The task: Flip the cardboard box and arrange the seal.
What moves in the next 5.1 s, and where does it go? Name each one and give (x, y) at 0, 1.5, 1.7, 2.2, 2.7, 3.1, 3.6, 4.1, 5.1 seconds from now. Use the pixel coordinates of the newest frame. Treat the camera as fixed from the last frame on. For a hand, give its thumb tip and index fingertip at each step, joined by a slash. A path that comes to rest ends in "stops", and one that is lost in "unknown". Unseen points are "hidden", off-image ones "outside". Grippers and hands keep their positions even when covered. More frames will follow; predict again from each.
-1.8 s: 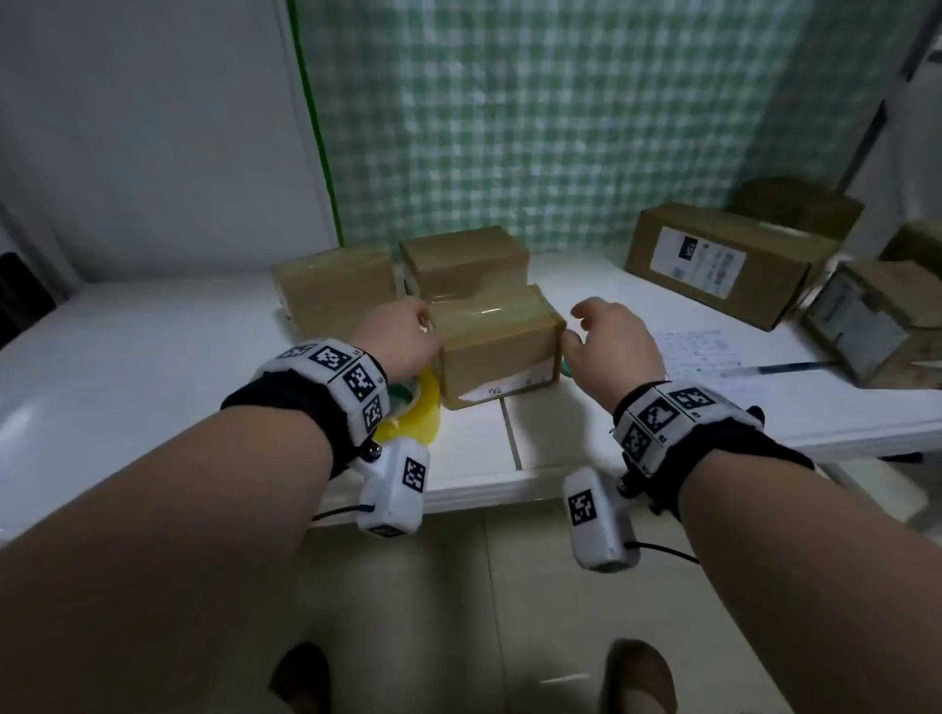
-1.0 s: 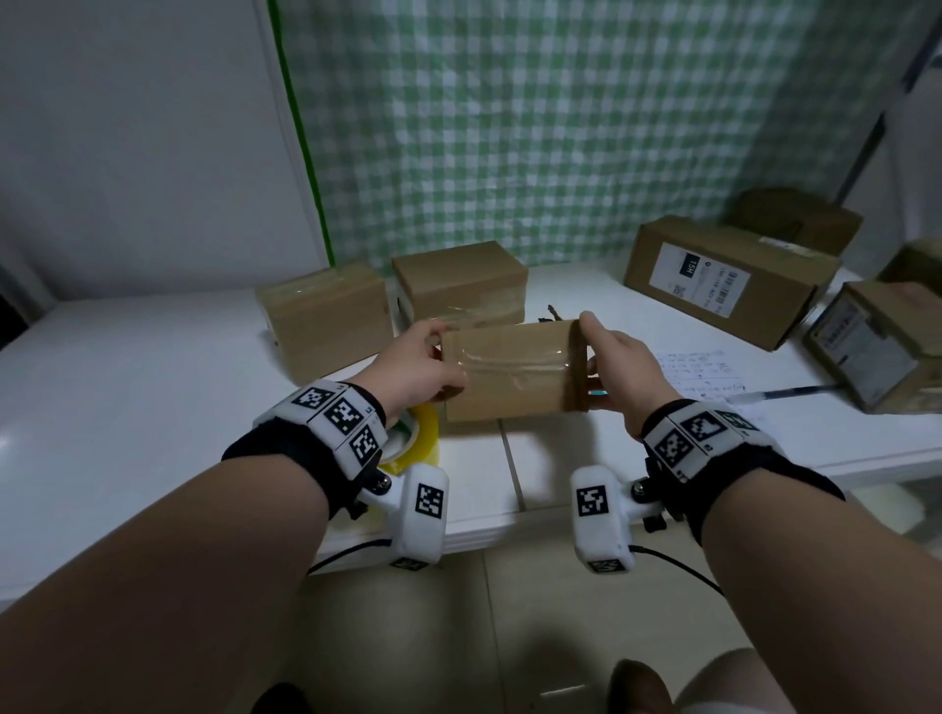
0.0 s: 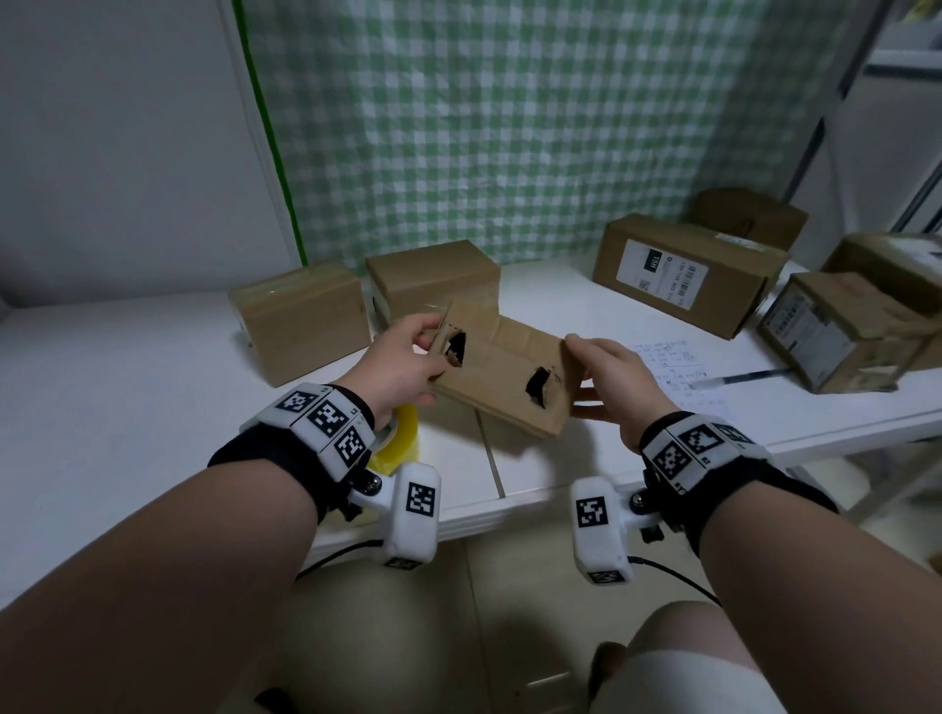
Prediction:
small brown cardboard box with two torn holes: (505, 371) (496, 426) (496, 426) (497, 427) (500, 427) (505, 432) (505, 430) stops
left hand: (446, 360)/(450, 317) (459, 405)/(451, 359) (455, 394)/(458, 371) (458, 387)/(464, 379) (456, 385)/(465, 382) (522, 392)/(535, 376) (539, 403)/(555, 381) (538, 405)/(562, 374) (540, 435)/(518, 355)
right hand: (566, 336)/(561, 350) (553, 364)/(533, 355) (563, 366)/(534, 356) (549, 371)/(535, 358) (549, 370)/(529, 361) (543, 375)/(529, 355) (540, 393)/(531, 360) (547, 376)/(531, 360) (571, 359)/(561, 368)

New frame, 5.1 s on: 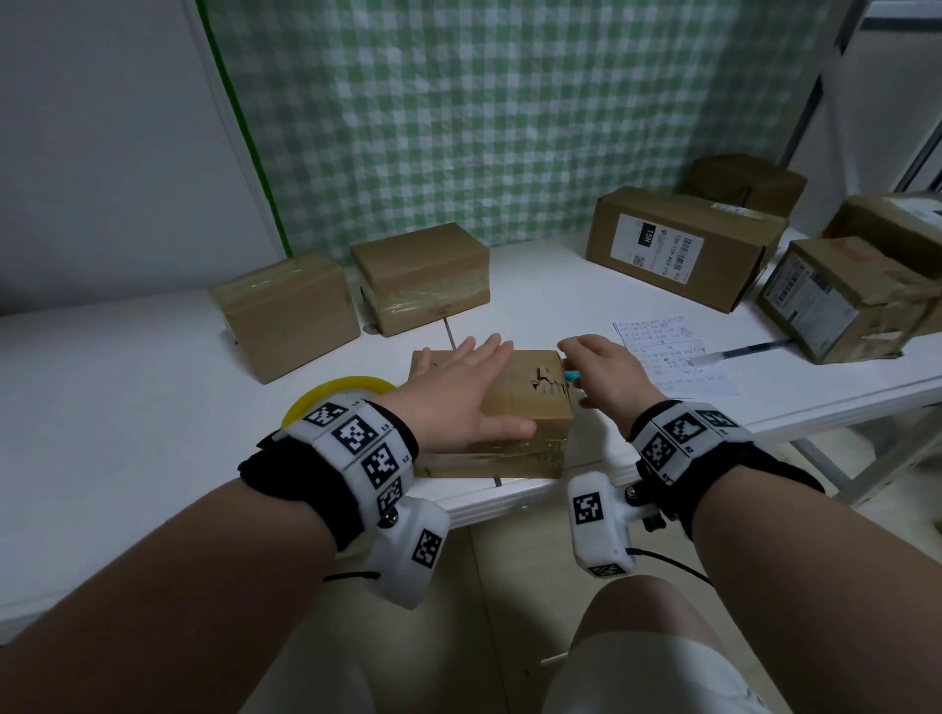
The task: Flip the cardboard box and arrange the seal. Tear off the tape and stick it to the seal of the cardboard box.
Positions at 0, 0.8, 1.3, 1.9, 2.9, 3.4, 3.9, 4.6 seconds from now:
yellow packing tape roll: (343, 424) (334, 441) (330, 293) (479, 245) (473, 290) (471, 288) (487, 285) (474, 289)
left hand: (533, 421)/(508, 339) (398, 461)/(353, 455) (344, 290)/(349, 290) (467, 263)/(428, 157) (499, 283)/(463, 221) (463, 287)/(453, 216) (459, 266)/(453, 180) (448, 310)/(450, 219)
right hand: (564, 341)/(554, 350) (430, 437)/(412, 368) (413, 339)/(435, 287) (461, 285)/(466, 266) (490, 210)/(483, 263) (513, 208)/(479, 228) (497, 205)/(491, 240) (499, 230)/(490, 266)

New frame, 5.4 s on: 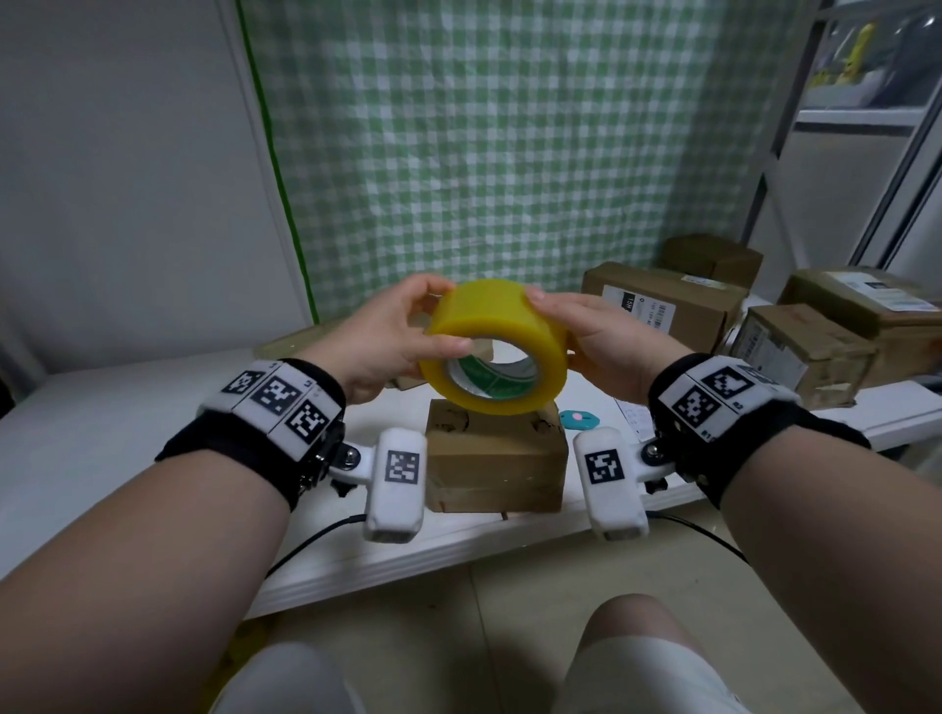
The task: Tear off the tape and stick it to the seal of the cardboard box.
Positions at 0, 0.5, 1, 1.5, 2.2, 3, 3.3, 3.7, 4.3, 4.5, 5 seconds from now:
yellow packing tape roll: (493, 347) (495, 358) (490, 355) (485, 349) (509, 332) (512, 328) (511, 332) (507, 338) (509, 333) (508, 341) (514, 345)
left hand: (475, 347)/(466, 298) (473, 349)/(474, 300) (463, 342)/(468, 278) (458, 332)/(468, 268) (462, 294)/(478, 265) (476, 301)/(484, 294) (467, 295)/(483, 292) (470, 299)/(488, 288) (486, 293)/(483, 302) (484, 289)/(480, 300) (491, 287)/(477, 302)
right hand: (524, 293)/(505, 315) (525, 324)/(521, 333) (515, 330)/(499, 333) (502, 328)/(490, 329) (492, 336)/(506, 315) (486, 334)/(512, 312) (485, 338)/(509, 315) (479, 339)/(503, 323) (484, 332)/(506, 315) (482, 331)/(501, 320) (484, 324)/(502, 319)

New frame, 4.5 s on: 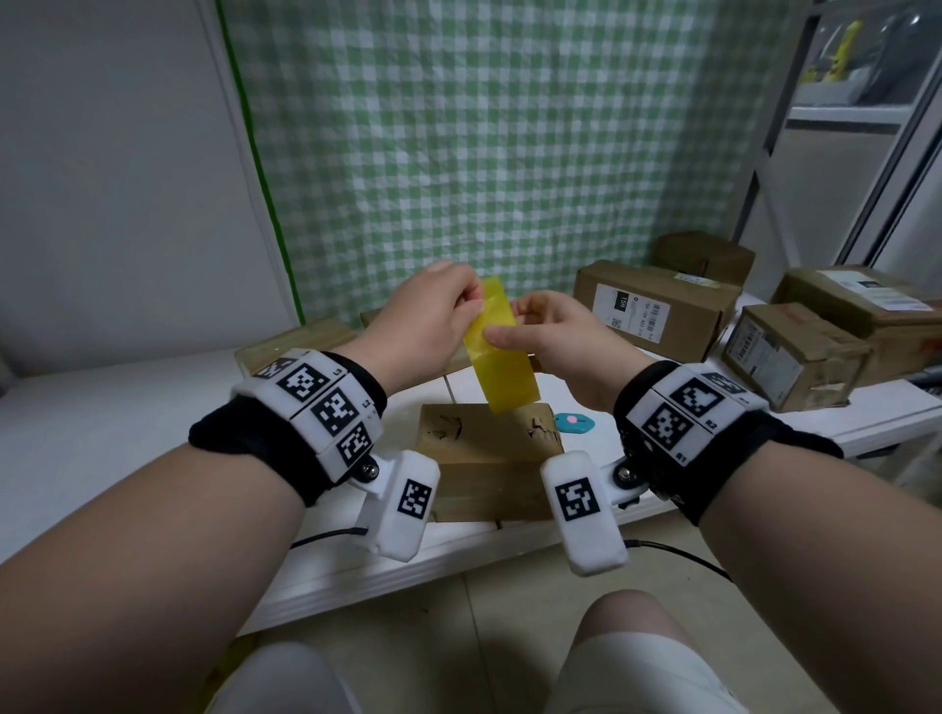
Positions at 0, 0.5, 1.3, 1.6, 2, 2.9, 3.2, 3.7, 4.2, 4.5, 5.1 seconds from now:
yellow packing tape roll: (502, 346) (509, 350) (500, 365) (506, 360) (534, 331) (534, 365) (523, 380) (522, 385) stops
left hand: (477, 292)/(473, 303) (485, 289)/(470, 305) (450, 296)/(439, 324) (430, 297)/(436, 311) (422, 226)/(419, 253) (358, 344)/(372, 359) (363, 395)/(376, 415) (377, 417)/(380, 438) (405, 441)/(414, 458) (408, 461)/(424, 467) (458, 439)/(445, 418)
right hand: (476, 336)/(494, 323) (478, 328)/(495, 322) (481, 345)/(503, 284) (472, 338)/(485, 272) (508, 331)/(500, 276) (519, 315)/(479, 299) (489, 344)/(453, 331) (481, 349)/(448, 355) stops

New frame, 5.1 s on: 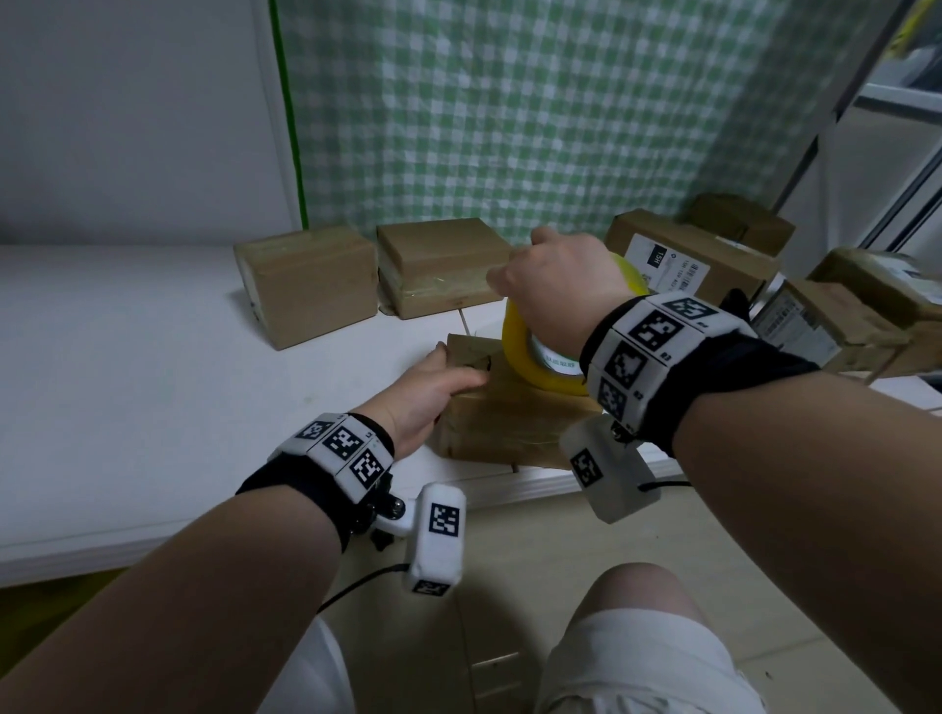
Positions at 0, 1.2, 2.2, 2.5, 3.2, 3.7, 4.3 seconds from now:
small brown cardboard box with two torn holes: (512, 408) (524, 412) (478, 400) (466, 399) stops
yellow packing tape roll: (570, 328) (571, 319) (597, 330) (585, 330) (624, 372) (613, 393) (600, 402)
left hand: (487, 375)/(469, 351) (553, 400)/(494, 335) (508, 405)/(492, 340) (494, 400)/(488, 343) stops
right hand: (533, 276)/(497, 275) (590, 297)/(611, 258) (620, 298)/(598, 244) (613, 297)/(578, 240) (640, 337)/(592, 295) (624, 359)/(586, 319) (622, 365)/(574, 334)

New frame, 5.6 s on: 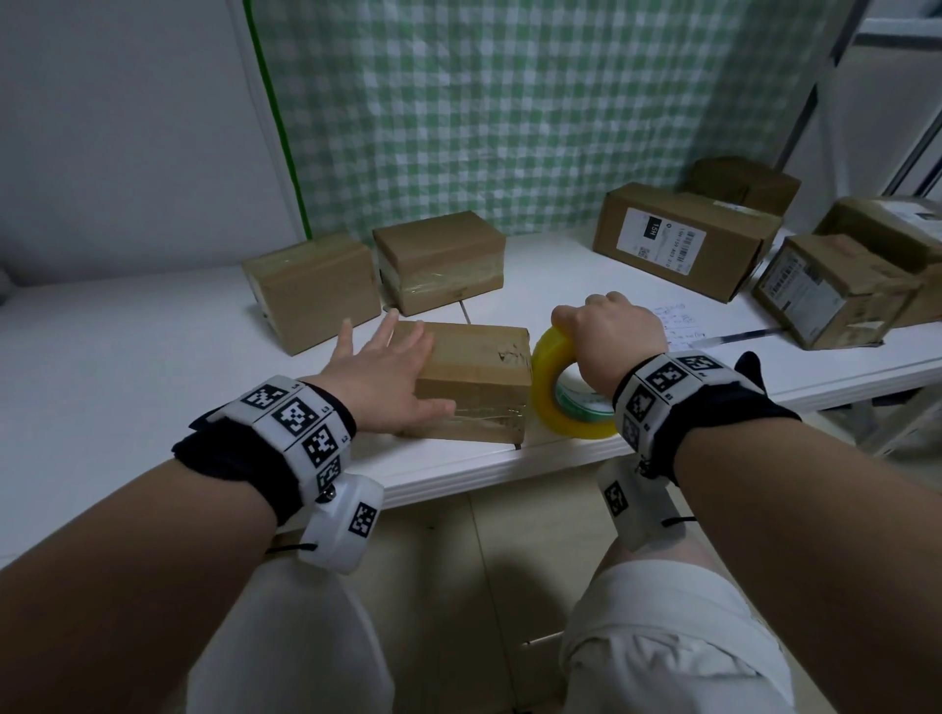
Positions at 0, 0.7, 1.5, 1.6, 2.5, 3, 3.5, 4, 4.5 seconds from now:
small brown cardboard box with two torn holes: (462, 381) (465, 382) (461, 375) (462, 375) (470, 367) (427, 343) (434, 345) (466, 356) (463, 346)
yellow packing tape roll: (584, 381) (581, 383) (584, 382) (585, 382) (569, 264) (484, 240) (442, 235) (479, 243) (556, 343)
left hand: (458, 404)/(433, 330) (472, 381)/(406, 327) (559, 419)/(537, 336) (553, 419)/(537, 336) (533, 346)/(499, 275) (417, 298)/(423, 259) (435, 343)/(411, 270) (465, 343)/(435, 273) (469, 336)/(437, 264)
right hand: (598, 331)/(564, 318) (588, 328)/(559, 316) (583, 329)/(559, 317) (583, 331)/(561, 316) (572, 228)/(593, 184) (475, 202)/(523, 155) (427, 159)/(445, 206) (466, 163)/(477, 201) (533, 277)/(535, 303)

